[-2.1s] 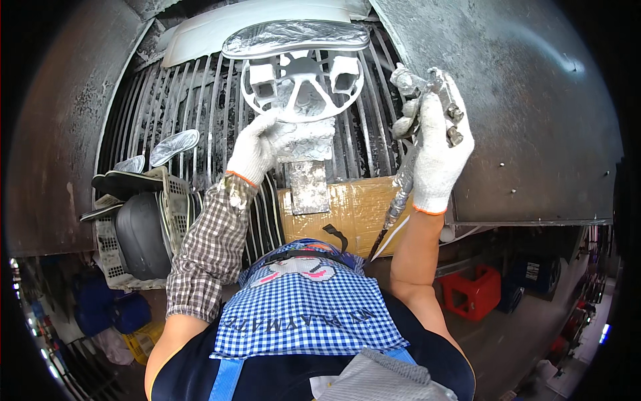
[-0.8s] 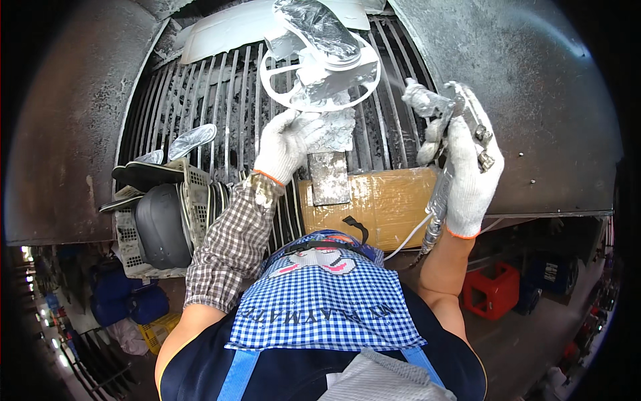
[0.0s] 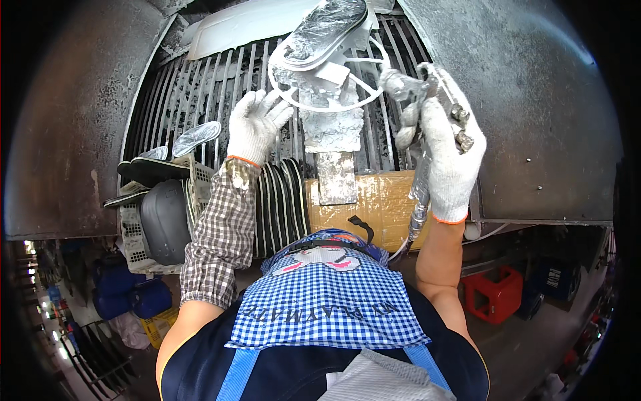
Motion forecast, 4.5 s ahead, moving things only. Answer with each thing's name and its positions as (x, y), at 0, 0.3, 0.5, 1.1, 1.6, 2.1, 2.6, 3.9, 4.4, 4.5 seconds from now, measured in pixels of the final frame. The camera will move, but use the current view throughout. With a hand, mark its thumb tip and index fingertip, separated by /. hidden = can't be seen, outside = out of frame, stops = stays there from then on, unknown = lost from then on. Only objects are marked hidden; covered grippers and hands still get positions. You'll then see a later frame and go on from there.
metal spray gun: (426, 92) (429, 83) (430, 76) (392, 65) (450, 76) (441, 82) (452, 88) (469, 116) (448, 95) (433, 100)
left hand: (250, 93)/(265, 95) (244, 88)/(255, 90) (240, 85)/(253, 85) (258, 95)/(278, 94) (247, 92)/(267, 90) (238, 83)/(253, 83) (285, 97)/(299, 100) (259, 92)/(269, 97) (286, 98)/(306, 95) (278, 99)/(299, 94)
right hand: (428, 106)/(430, 76) (436, 93)/(437, 66) (428, 87)/(432, 61) (388, 82)/(395, 53) (449, 81)/(456, 61) (442, 93)/(447, 66) (451, 102)/(455, 72) (476, 131)/(474, 100) (457, 107)/(459, 77) (440, 116)/(436, 83)

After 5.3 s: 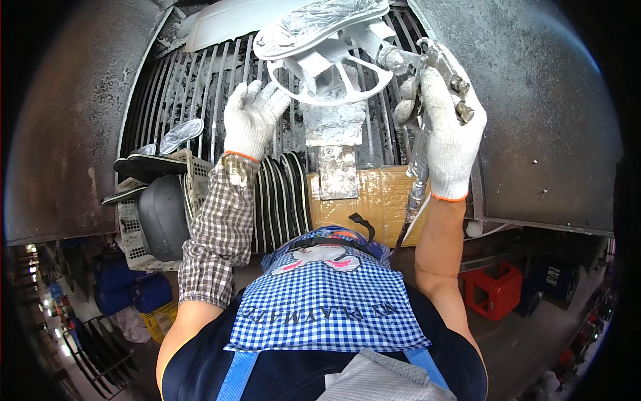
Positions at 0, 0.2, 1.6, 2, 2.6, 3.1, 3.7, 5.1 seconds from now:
metal spray gun: (425, 66) (443, 69) (434, 63) (470, 95) (471, 105) (463, 110) (444, 128) (473, 82)
left hand: (242, 84)/(261, 83) (235, 80)/(258, 75) (270, 88)/(293, 85) (259, 86)/(284, 85) (282, 93)/(304, 97) (248, 91)/(283, 90) (221, 77)/(252, 72) (249, 85)/(285, 84)
right hand: (427, 76)/(427, 53) (444, 77)/(446, 53) (433, 81)/(439, 51) (471, 104)/(480, 82) (477, 121)/(481, 92) (466, 126)/(468, 96) (447, 149)/(453, 112) (481, 86)/(483, 64)

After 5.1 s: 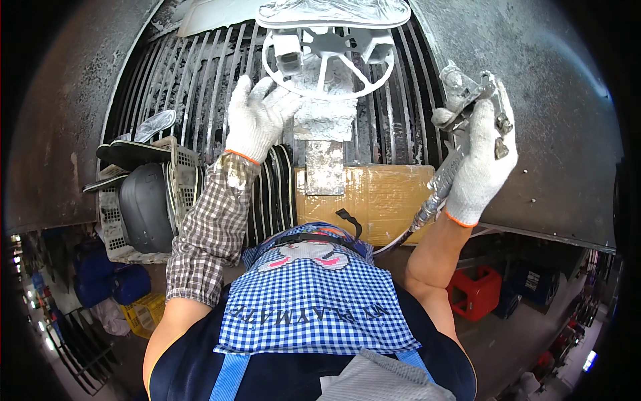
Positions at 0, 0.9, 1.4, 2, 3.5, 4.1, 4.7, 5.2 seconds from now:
metal spray gun: (476, 97) (448, 146) (438, 157) (432, 156) (438, 178) (447, 179) stops
plastic-wrapped shoe sole: (333, 11) (327, 7) (244, 17) (222, 117) (178, 110) stops
plastic-wrapped shoe sole: (287, 185) (287, 185) (287, 185) (287, 185) (310, 169) outside (322, 3) (321, 5)
left hand: (243, 76)/(279, 77) (341, 27)/(337, 29) (255, 25)/(256, 19) (224, 116)/(228, 112) (296, 149)/(300, 138) outside outside outside
right hand: (484, 103)/(487, 81) (452, 152)/(459, 129) (445, 165)/(450, 145) (436, 166)/(442, 148) (440, 183)/(446, 166) (449, 186)/(455, 168) stops

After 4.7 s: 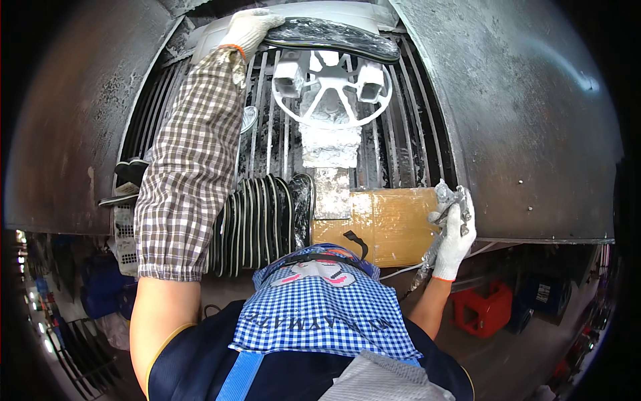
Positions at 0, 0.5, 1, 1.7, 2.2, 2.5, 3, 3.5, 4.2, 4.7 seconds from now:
metal spray gun: (453, 200) (451, 199) (449, 195) (446, 195) (406, 135) (362, 99) (392, 92) (399, 94) (439, 91) (435, 91)
left hand: (282, 18)/(283, 18) (279, 30)/(276, 28) (345, 54)/(331, 43) (290, 54)/(304, 30) (312, 136)/(317, 125) (325, 128)/(329, 119) (321, 127)/(328, 118) (323, 127)/(331, 118) (318, 126)/(325, 117) (314, 127)/(322, 118)
right hand: (456, 204)/(461, 189) (455, 205)/(461, 189) (452, 199)/(459, 182) (447, 201)/(456, 182) (412, 149)/(414, 118) (378, 123)/(382, 78) (398, 105)/(400, 73) (404, 111)/(411, 80) (442, 98)/(450, 78) (440, 99)/(445, 79)

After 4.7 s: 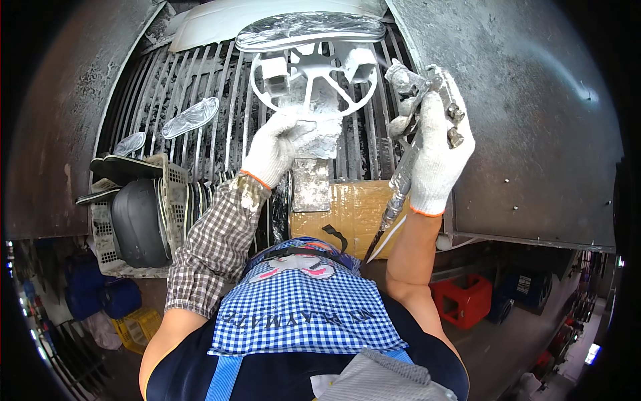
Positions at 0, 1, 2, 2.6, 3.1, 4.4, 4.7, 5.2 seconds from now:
metal spray gun: (425, 88) (458, 128) (438, 126) (409, 112) (419, 116) (433, 117) (442, 117) (449, 128)
plastic-wrapped shoe sole: (311, 30) (320, 32) (320, 39) (318, 40) (318, 38) (321, 37) stops
left hand: (292, 118)/(301, 108) (255, 104)/(266, 100) (251, 104)/(267, 97) (226, 82)/(242, 84) (235, 93)/(242, 98) (251, 109)/(272, 103) (245, 106)/(262, 103) (236, 101)/(246, 99)
right hand: (430, 98)/(436, 76) (465, 141)/(470, 114) (442, 146)/(445, 114) (414, 128)/(419, 96) (420, 132)/(431, 104) (437, 132)/(444, 102) (446, 131)/(453, 105) (457, 145)/(462, 117)

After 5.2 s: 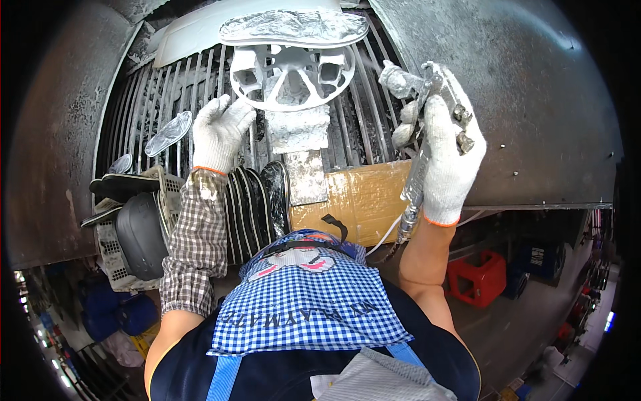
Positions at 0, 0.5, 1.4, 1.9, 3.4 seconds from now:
metal spray gun: (425, 88) (438, 91) (417, 107) (373, 81) (329, 70)
plastic-wrapped shoe sole: (293, 27) (293, 30) (285, 36) (275, 37) (283, 27)
left hand: (217, 103)/(227, 100) (249, 109)/(262, 108) (213, 98)/(222, 100) (236, 109)/(248, 110) (202, 89)/(217, 89)
right hand: (435, 104)/(437, 76) (442, 105)/(449, 78) (428, 124)/(426, 91) (379, 96)/(378, 65) (326, 87)/(334, 53)

